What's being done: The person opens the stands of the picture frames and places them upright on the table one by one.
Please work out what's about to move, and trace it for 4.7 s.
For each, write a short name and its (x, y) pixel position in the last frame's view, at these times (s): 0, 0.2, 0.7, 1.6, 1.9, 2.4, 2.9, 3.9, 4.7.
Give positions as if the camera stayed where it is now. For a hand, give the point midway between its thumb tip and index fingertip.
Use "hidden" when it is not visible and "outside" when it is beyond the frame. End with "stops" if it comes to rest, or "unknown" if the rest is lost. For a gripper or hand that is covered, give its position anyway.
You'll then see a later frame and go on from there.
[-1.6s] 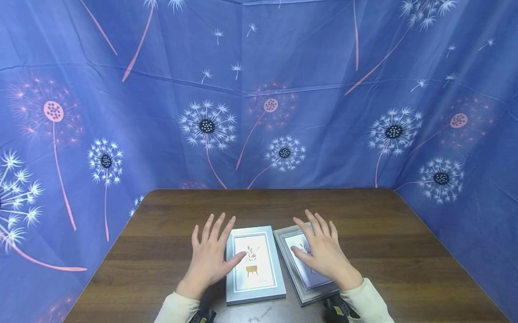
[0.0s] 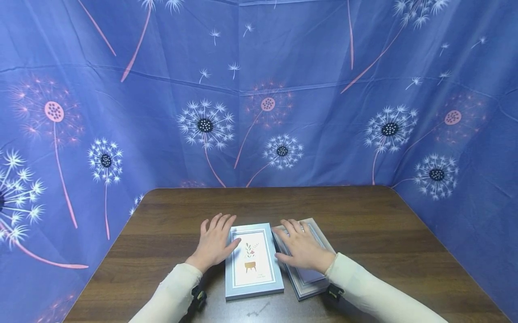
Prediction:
right hand: (279, 244) (278, 245) (276, 249) (272, 255) (273, 256) (275, 252) (281, 246) (294, 233) (307, 225)

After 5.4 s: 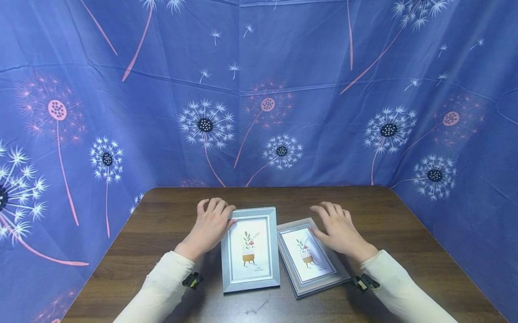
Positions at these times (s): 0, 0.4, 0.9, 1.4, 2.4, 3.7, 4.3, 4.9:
light blue picture frame: (250, 249) (251, 247) (251, 247) (252, 247) (256, 243) stops
left hand: (239, 217) (241, 217) (242, 218) (243, 219) (249, 224) stops
right hand: (318, 220) (323, 218) (330, 217) (330, 219) (328, 221) (326, 221) (321, 222) (316, 224)

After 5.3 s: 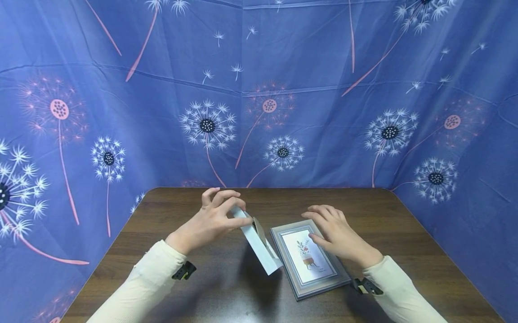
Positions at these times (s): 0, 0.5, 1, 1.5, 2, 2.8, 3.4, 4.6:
right hand: (312, 227) (304, 228) (294, 229) (288, 231) (280, 235) (272, 237) stops

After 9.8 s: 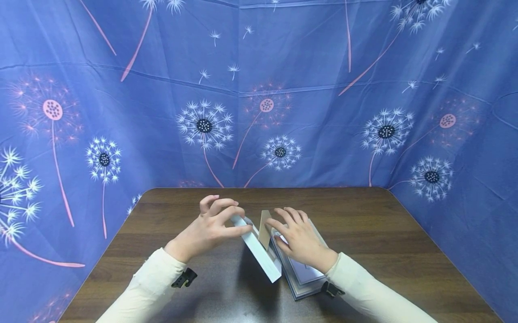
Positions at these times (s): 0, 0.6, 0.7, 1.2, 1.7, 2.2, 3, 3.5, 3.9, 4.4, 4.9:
light blue picture frame: (258, 248) (258, 245) (258, 244) (258, 241) (259, 238) (256, 235) (251, 230) stops
left hand: (247, 229) (248, 229) (248, 229) (247, 228) (246, 225) (246, 222) (243, 214) (241, 212) stops
right hand: (276, 231) (285, 225) (288, 224) (295, 223) (301, 222) (305, 221) (309, 222) (312, 221) (311, 223) (303, 226) (295, 229)

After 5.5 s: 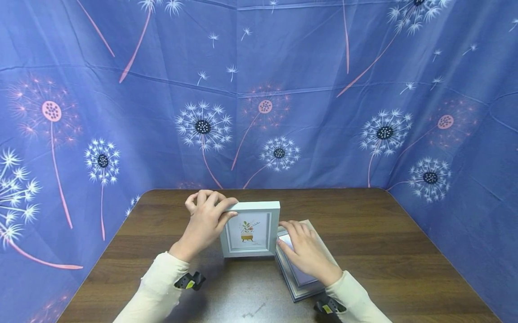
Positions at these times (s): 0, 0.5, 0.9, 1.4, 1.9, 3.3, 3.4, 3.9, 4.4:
light blue picture frame: (249, 231) (250, 230) (250, 230) (248, 229) (243, 227) (213, 227) (210, 228) (203, 232) (199, 234)
left hand: (241, 211) (241, 210) (241, 209) (239, 206) (233, 201) (204, 194) (202, 195) (194, 199) (189, 203)
right hand: (284, 235) (283, 236) (282, 236) (281, 235) (275, 234) (245, 236) (243, 236) (234, 239) (230, 242)

